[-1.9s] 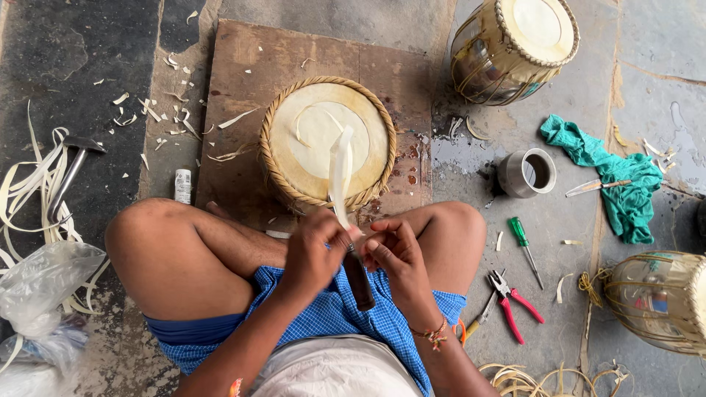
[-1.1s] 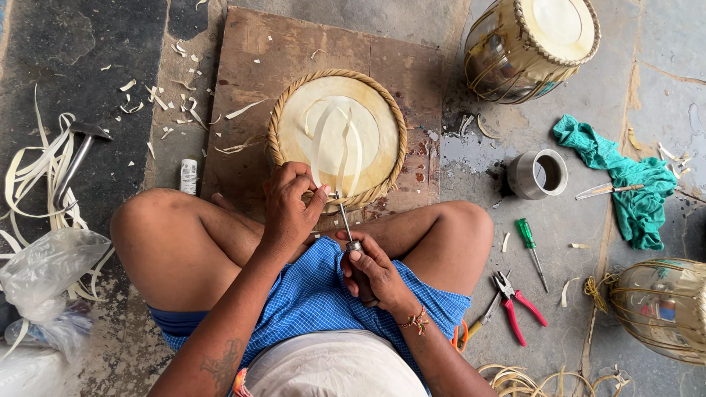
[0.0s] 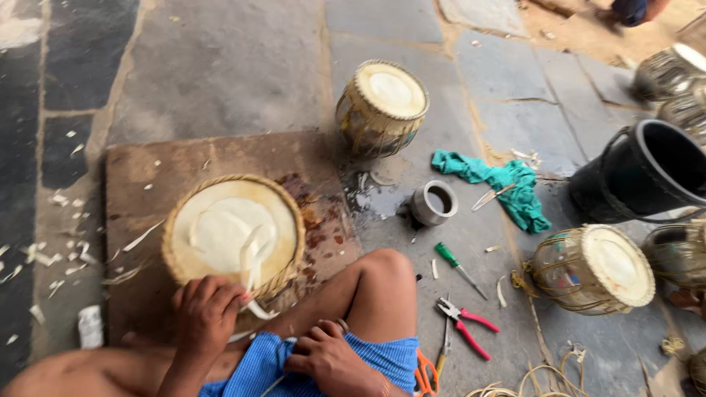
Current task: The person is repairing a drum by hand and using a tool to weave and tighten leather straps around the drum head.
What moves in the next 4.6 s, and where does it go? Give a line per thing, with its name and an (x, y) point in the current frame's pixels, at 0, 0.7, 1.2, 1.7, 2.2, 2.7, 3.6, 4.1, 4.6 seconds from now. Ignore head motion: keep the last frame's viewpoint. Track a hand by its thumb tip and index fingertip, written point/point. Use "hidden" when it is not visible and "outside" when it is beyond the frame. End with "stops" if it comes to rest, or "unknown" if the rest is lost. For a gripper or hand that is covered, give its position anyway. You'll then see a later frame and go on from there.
wooden-handled awl: (300, 358) (295, 342) (295, 342) (295, 342) (294, 343) (363, 241) (252, 190) (239, 201) (246, 204)
cream leather strap: (250, 265) (288, 289) (275, 286) (281, 291) (281, 299) (278, 286) (271, 272) stops
left hand: (249, 294)/(243, 288) (255, 288)/(252, 272) (259, 287)/(253, 272) (258, 285)/(258, 272) (258, 286)/(256, 275) (262, 282)/(259, 267) (263, 268)/(263, 259) stops
right hand: (300, 368)/(288, 366) (326, 293)/(328, 306) (307, 273)/(300, 284) (297, 292)/(301, 304) (315, 325)/(302, 316) (374, 244)/(368, 216) (270, 170)/(272, 159) (235, 185)/(243, 176) (238, 182)/(239, 172)

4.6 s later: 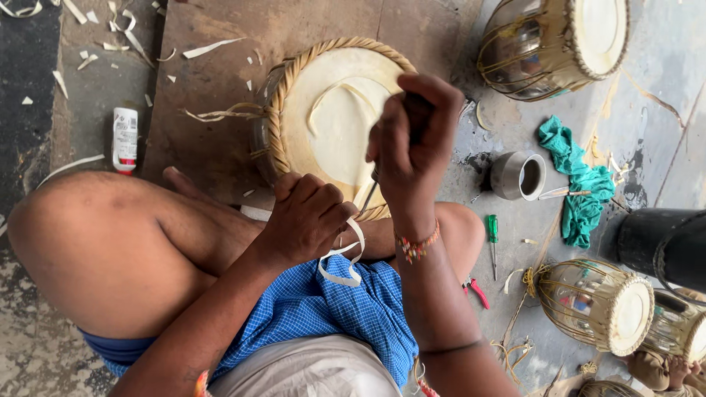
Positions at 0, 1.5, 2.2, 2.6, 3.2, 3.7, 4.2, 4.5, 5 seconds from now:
wooden-handled awl: (392, 149) (405, 301) (355, 275) (346, 297) (360, 335) (360, 335) (360, 335) (355, 301) (341, 285)
cream leather strap: (353, 234) (361, 246) (349, 235) (360, 168) (360, 259) (337, 262) (322, 192) (349, 158) (353, 162)
left hand: (350, 217)/(352, 209) (356, 226)/(352, 220) (350, 227)/(350, 218) (369, 188)/(363, 168) (348, 218)/(357, 211) (359, 300)/(356, 289) (328, 211)/(304, 219) (334, 182)/(316, 185) (334, 181)/(320, 185)
right hand: (392, 105)/(403, 92) (404, 316)/(407, 272) (346, 281)/(353, 242) (361, 279)/(350, 247) (374, 319)/(359, 307) (358, 308)/(367, 291) (368, 284)/(372, 268) (317, 283)/(344, 242) (313, 295)/(335, 247)

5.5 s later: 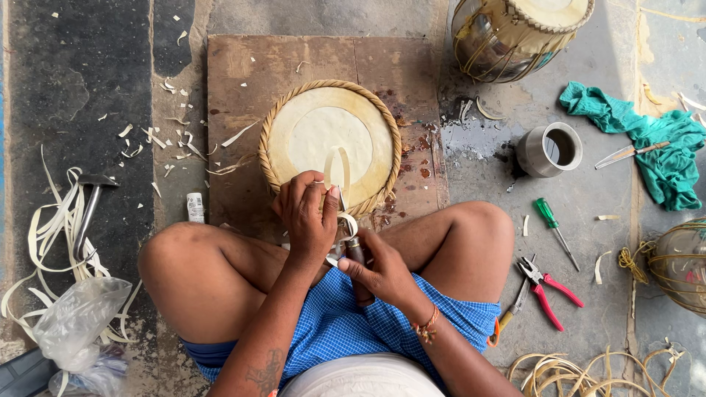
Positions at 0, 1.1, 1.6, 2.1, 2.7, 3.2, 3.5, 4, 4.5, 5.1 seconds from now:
metal drum with braided rim: (330, 149) (330, 149) (330, 149) (330, 149) (330, 149) (330, 149) (330, 149) (332, 143) (321, 172) (319, 164)
wooden-handled awl: (354, 254) (364, 251) (418, 327) (362, 269) (362, 269) (362, 269) (362, 269) (362, 269) (366, 280) (371, 200)
cream leather strap: (340, 171) (350, 178) (351, 232) (343, 222) (371, 243) (366, 229) (355, 230) (415, 211) (336, 116) (336, 106)
left hand: (336, 188)/(328, 191) (340, 204)/(337, 186) (335, 214)/(332, 212) (340, 206)/(332, 205) (342, 199)/(324, 198) (333, 219)/(333, 195) (333, 217)/(330, 198) (333, 212)/(336, 204) (329, 143)/(314, 144) (345, 152)/(321, 135)
right hand: (342, 260)/(353, 230) (357, 268)/(363, 245) (397, 332)/(412, 304) (357, 229)/(354, 241) (416, 268)/(413, 280) (375, 213)/(364, 229) (360, 221)/(360, 235) (395, 227)/(386, 216) (369, 295)/(367, 273) (374, 223)/(377, 185)

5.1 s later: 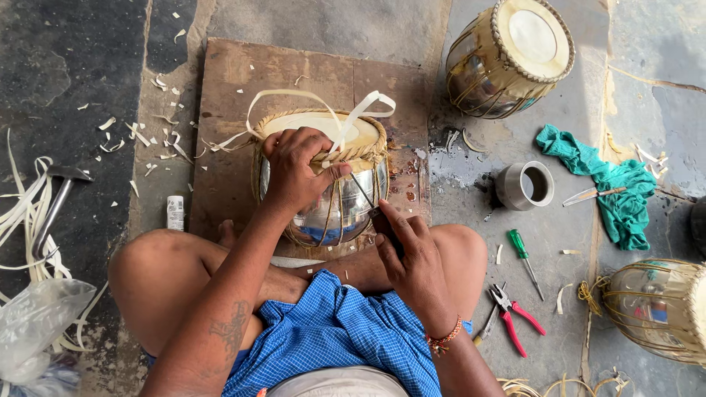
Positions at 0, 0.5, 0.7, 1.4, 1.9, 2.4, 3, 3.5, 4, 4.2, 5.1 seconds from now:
metal drum with braided rim: (322, 176) (316, 175) (314, 175) (312, 173) (313, 183) (315, 180) (319, 185) (320, 183) (323, 185) (328, 183) (332, 188)
wooden-handled awl: (377, 215) (365, 214) (364, 211) (377, 196) (359, 217) (352, 209) (352, 245) (341, 276) stops
cream leather strap: (347, 121) (349, 136) (351, 131) (357, 133) (357, 134) (367, 148) (371, 199) (372, 231) (380, 244) (425, 247) (355, 178)
left hand: (352, 167)/(329, 149) (356, 168)/(331, 144) (357, 163)/(330, 142) (358, 162)/(332, 142) (357, 162)/(331, 143) (362, 166)/(338, 150) (345, 205)/(331, 191) (346, 218)/(336, 208) (349, 214)/(337, 212) (347, 206)/(337, 202) (362, 226)/(354, 215)
right hand: (379, 237)/(384, 201) (358, 232)/(370, 198) (361, 225)/(372, 195) (373, 206)/(378, 173) (365, 216)/(360, 196) (359, 209)/(367, 181) (342, 265)/(355, 222) (389, 250)/(391, 231) (418, 273)/(408, 281) (530, 313)/(502, 306) (369, 231)/(366, 218)

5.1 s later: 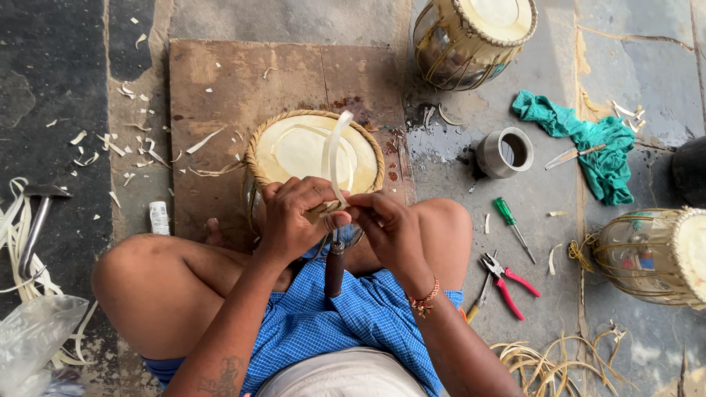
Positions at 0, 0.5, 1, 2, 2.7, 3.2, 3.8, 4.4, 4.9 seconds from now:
metal drum with braided rim: (316, 179) (312, 177) (312, 180) (316, 179) (290, 189) (323, 185) (324, 192) (342, 198) (323, 192)
wooden-handled awl: (334, 262) (334, 262) (332, 267) (335, 258) (344, 282) (349, 295) stops
cream leather strap: (334, 165) (310, 163) (311, 160) (317, 159) (238, 101) (338, 123) (336, 192) (354, 204) (353, 212)
left hand: (345, 211)/(337, 201) (335, 199)/(325, 203) (329, 195)/(320, 198) (340, 203)/(331, 199) (270, 130)/(263, 125) (333, 188)/(330, 169) (329, 188)/(328, 174) (356, 196)/(353, 185) (344, 191)/(340, 187)
right hand: (354, 216)/(350, 204) (346, 218)/(354, 217) (332, 265)/(345, 253) (324, 269)/(339, 240) (341, 282)/(333, 253) (348, 269)/(341, 255) (347, 267)/(355, 262) (353, 219)/(368, 217) (349, 226)/(364, 226)

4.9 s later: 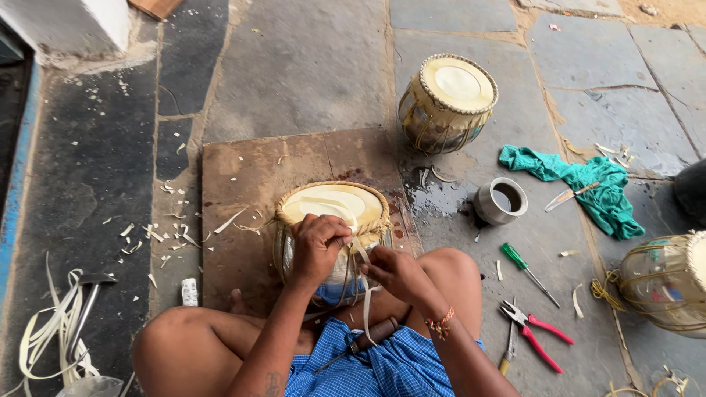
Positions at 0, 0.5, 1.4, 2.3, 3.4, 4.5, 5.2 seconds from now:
wooden-handled awl: (366, 339) (366, 339) (369, 340) (409, 276) (384, 281) (379, 267) (379, 267)
cream leather strap: (362, 256) (365, 251) (366, 250) (362, 253) (353, 198) (357, 200) (353, 205)
left hand: (352, 238)/(347, 234) (351, 237)/(348, 224) (352, 222)/(348, 225) (360, 222)/(351, 222) (376, 233)/(354, 221) (372, 232)/(351, 225) (364, 227)/(354, 226)
right hand: (361, 269)/(375, 269) (373, 266)/(390, 274) (381, 337)/(382, 307) (412, 296)/(415, 265) (387, 294)/(387, 270) (383, 271)/(383, 246) (370, 286)/(381, 253)

